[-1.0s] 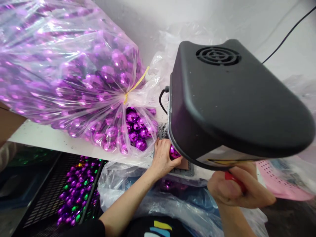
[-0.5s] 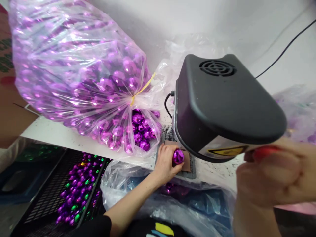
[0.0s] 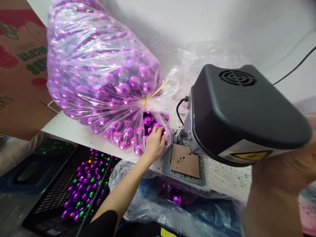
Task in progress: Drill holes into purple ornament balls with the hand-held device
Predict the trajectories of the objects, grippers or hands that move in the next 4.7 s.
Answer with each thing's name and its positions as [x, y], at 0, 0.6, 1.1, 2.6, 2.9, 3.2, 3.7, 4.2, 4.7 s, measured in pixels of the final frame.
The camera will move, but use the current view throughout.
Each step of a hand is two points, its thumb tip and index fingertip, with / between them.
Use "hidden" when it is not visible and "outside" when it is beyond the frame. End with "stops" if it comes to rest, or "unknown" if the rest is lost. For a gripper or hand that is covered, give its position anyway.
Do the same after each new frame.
red drill press lever handle: hidden hidden hidden hidden [259, 190] [253, 188] [292, 166] hidden hidden
purple ornament ball: hidden [161, 147] [182, 155] [187, 157] [187, 157] [187, 157] [187, 157] [178, 185] hidden
left hand: [166, 135]/[167, 131] [167, 148]/[164, 137] [185, 159]/[183, 148] [193, 163]/[191, 154] [193, 162]/[190, 153] [193, 162]/[190, 153] [191, 163]/[191, 153] [164, 141]/[166, 136] [161, 135]/[161, 134]

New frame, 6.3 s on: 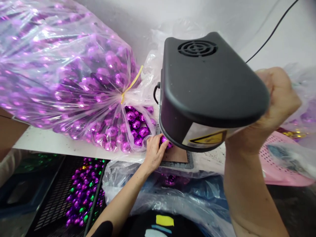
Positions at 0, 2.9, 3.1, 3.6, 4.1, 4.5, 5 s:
purple ornament ball: [166, 142] [173, 168] [167, 185] hidden hidden hidden hidden
purple ornament ball: hidden hidden hidden [158, 143] [171, 144] [175, 146] [174, 146]
left hand: [167, 140]/[167, 136] [171, 166]/[170, 150] [149, 134]/[147, 128] [156, 139]/[160, 137] [174, 147]/[172, 137] [180, 151]/[177, 141] [180, 151]/[178, 143]

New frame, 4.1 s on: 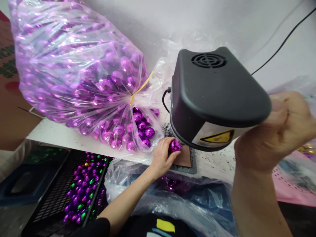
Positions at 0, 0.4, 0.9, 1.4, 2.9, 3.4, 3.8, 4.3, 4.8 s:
purple ornament ball: hidden hidden hidden hidden hidden [163, 146] [175, 147] [178, 149] [178, 149]
left hand: [178, 150]/[176, 140] [183, 154]/[181, 144] [184, 154]/[182, 146] [185, 153]/[182, 144] [153, 137]/[154, 129] [161, 141]/[165, 139] [179, 150]/[177, 142] [183, 154]/[181, 143] [183, 155]/[180, 142]

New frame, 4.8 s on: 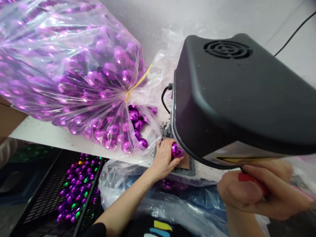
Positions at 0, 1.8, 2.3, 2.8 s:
purple ornament ball: hidden hidden [121, 132] [163, 149]
left hand: [182, 157]/[179, 143] [144, 145]/[147, 140] [107, 125]/[123, 124] [167, 151]/[168, 141]

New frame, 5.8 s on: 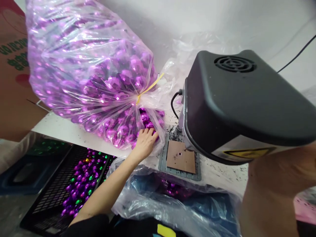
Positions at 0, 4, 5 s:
purple ornament ball: hidden [151, 148] [179, 152]
left hand: [152, 139]/[158, 133] [146, 143]/[153, 136] [184, 158]/[181, 149]
right hand: outside/[266, 121] [290, 92]/[271, 113] [302, 92]/[266, 113]

